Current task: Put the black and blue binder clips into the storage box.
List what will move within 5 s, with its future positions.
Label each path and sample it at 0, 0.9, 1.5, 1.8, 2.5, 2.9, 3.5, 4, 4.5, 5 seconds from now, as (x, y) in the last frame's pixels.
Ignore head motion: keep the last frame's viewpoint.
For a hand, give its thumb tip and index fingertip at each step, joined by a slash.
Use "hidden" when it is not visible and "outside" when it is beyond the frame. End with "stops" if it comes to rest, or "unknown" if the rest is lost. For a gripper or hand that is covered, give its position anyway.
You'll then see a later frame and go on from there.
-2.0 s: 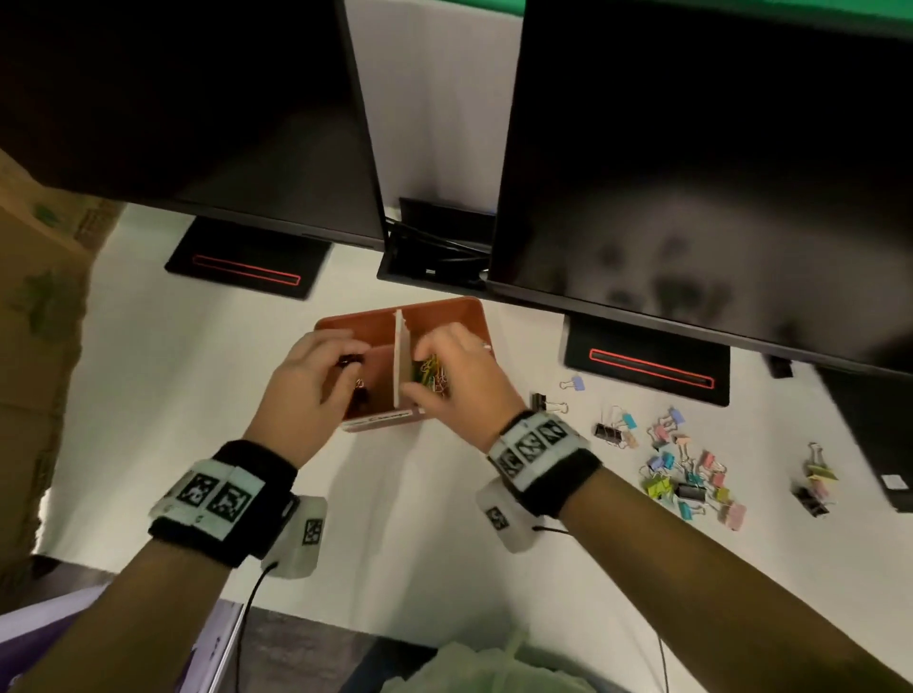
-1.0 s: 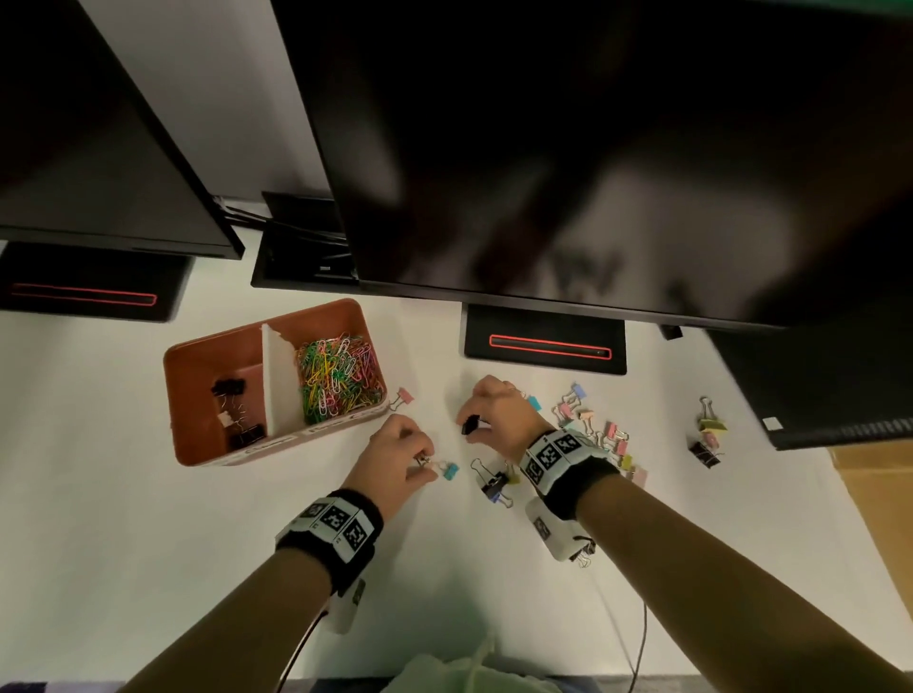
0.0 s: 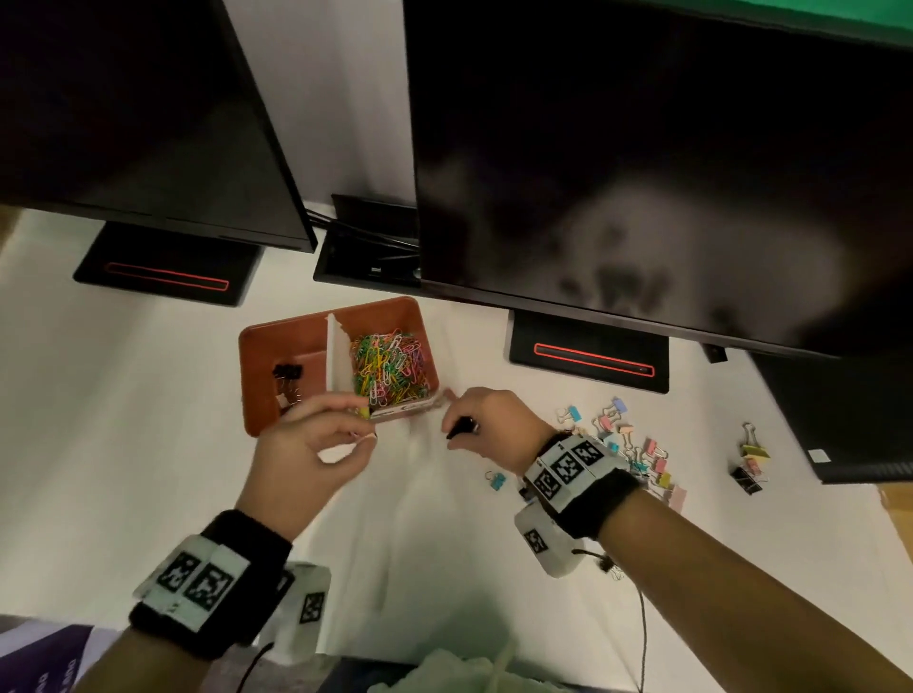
black binder clip: (461, 426) (327, 400) hidden hidden hidden hidden hidden hidden hidden hidden
teal binder clip: (496, 480) (496, 480) (518, 468) (525, 463) (420, 403) hidden hidden hidden hidden hidden
black binder clip: hidden (564, 435) (554, 432) (557, 434) (467, 406) hidden hidden hidden hidden hidden
black, blue and yellow binder clip bunch: (550, 474) (550, 474) (550, 474) (550, 474) (550, 474) (550, 479) (549, 485) (544, 487) (517, 466) (415, 429)
handful of colored binder clips: (628, 443) (628, 443) (628, 443) (628, 443) (628, 443) (628, 443) (628, 443) (592, 460) (589, 456) (491, 427)
left hand: (371, 448)/(376, 436) (483, 456)/(500, 430) (517, 478)/(491, 407) (496, 486)/(496, 462) (399, 419)/(401, 404) (246, 359)/(262, 349) (560, 506)/(562, 449) (543, 495)/(552, 485) (510, 471)/(519, 476) (436, 437)/(437, 430)
right hand: (451, 442)/(445, 431) (565, 456)/(563, 399) (556, 449)/(546, 414) (562, 446)/(549, 426) (470, 416)/(463, 399) (279, 398)/(278, 334) (620, 495)/(638, 429) (595, 482)/(588, 449) (587, 472)/(580, 449) (485, 447)/(479, 421)

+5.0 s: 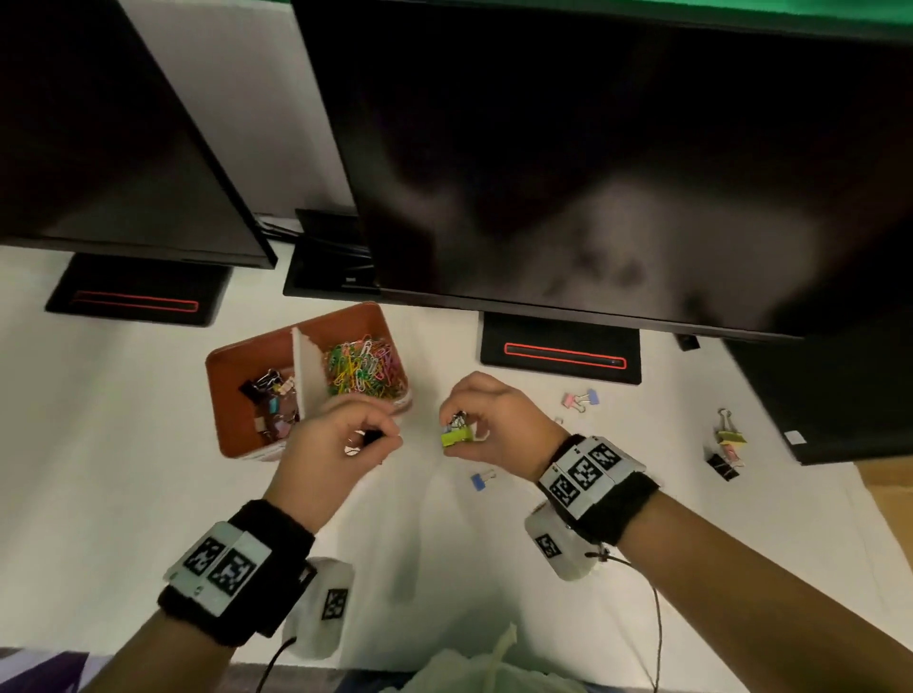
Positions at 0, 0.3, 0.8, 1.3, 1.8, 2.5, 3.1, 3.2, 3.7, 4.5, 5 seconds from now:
black, blue and yellow binder clip bunch: (365, 439) (260, 392) hidden hidden hidden hidden hidden hidden hidden hidden hidden
handful of colored binder clips: (458, 430) (276, 401) (263, 420) hidden hidden hidden hidden hidden hidden hidden hidden
blue binder clip: (481, 480) (481, 480) (481, 480) (485, 478) (540, 450) (536, 443) (346, 396) (280, 380) hidden hidden hidden
black and pink binder clip bunch: (600, 499) (600, 499) (600, 499) (600, 499) (591, 478) (595, 467) (438, 413) (354, 394) hidden hidden hidden
pink and blue binder clip pair: (579, 399) (579, 399) (579, 399) (579, 399) (579, 399) (579, 399) (579, 399) (579, 399) (579, 399) (582, 458) (586, 455)
pale teal binder clip: hidden (549, 427) (549, 427) (549, 427) (549, 427) (549, 427) hidden hidden hidden hidden (524, 467)
left hand: (396, 444)/(395, 438) (231, 358)/(253, 365) (427, 447)/(435, 427) (488, 490)/(495, 480) (542, 457)/(550, 410) (541, 446)/(543, 436) (369, 408)/(359, 395) (304, 381)/(293, 379) (367, 376)/(381, 365) (544, 488)/(558, 468) (536, 476)/(538, 472)
right hand: (451, 451)/(443, 426) (269, 430)/(262, 393) (527, 458)/(535, 422) (598, 515)/(617, 451) (587, 496)/(587, 461) (588, 482)/(582, 456) (429, 435)/(425, 405) (342, 419)/(341, 386) (424, 397)/(426, 378) (587, 467)/(570, 435) (589, 461)/(582, 449)

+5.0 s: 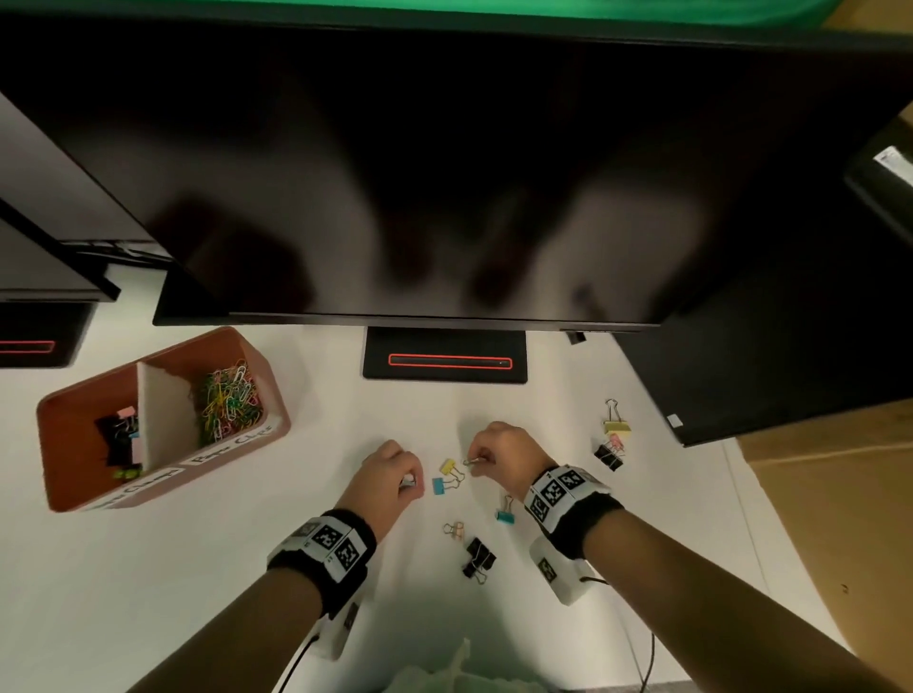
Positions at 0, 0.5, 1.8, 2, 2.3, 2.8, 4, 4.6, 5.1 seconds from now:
pink and blue binder clip pair: (476, 460) (495, 469) hidden hidden hidden hidden hidden hidden hidden
yellow binder clip: (449, 467) (449, 467) (420, 481) (286, 472) hidden hidden hidden hidden hidden
pale teal binder clip: (408, 480) (409, 489) (301, 465) (31, 454) hidden hidden hidden hidden hidden
yellow, pink and black binder clip bunch: (612, 437) (612, 437) (612, 437) (612, 437) (612, 437) (612, 437) (572, 458) (501, 476) (429, 462)
pair of black binder clips: (478, 559) (478, 559) (478, 559) (478, 559) (478, 559) (478, 559) (422, 467) (427, 525) (319, 474)
small peach binder clip: (454, 530) (454, 530) (454, 530) (454, 530) (454, 530) (454, 530) (454, 530) (441, 528) (330, 468)
teal binder clip: (505, 513) (505, 513) (505, 513) (505, 513) (505, 513) (505, 513) (505, 513) (506, 513) (423, 487)
left hand: (420, 488)/(420, 485) (416, 488)/(417, 486) (343, 472)/(344, 455) (181, 444)/(168, 426) (15, 398)/(58, 413) (377, 466)/(386, 422) (447, 471)/(454, 453) (445, 544)/(447, 525) (347, 474)/(352, 463)
right hand: (473, 466)/(469, 454) (484, 479)/(484, 475) (429, 480)/(424, 470) (307, 471)/(305, 461) (49, 459)/(63, 419) (509, 427)/(524, 377) (569, 472)/(553, 462) (510, 521)/(495, 503) (428, 496)/(420, 477)

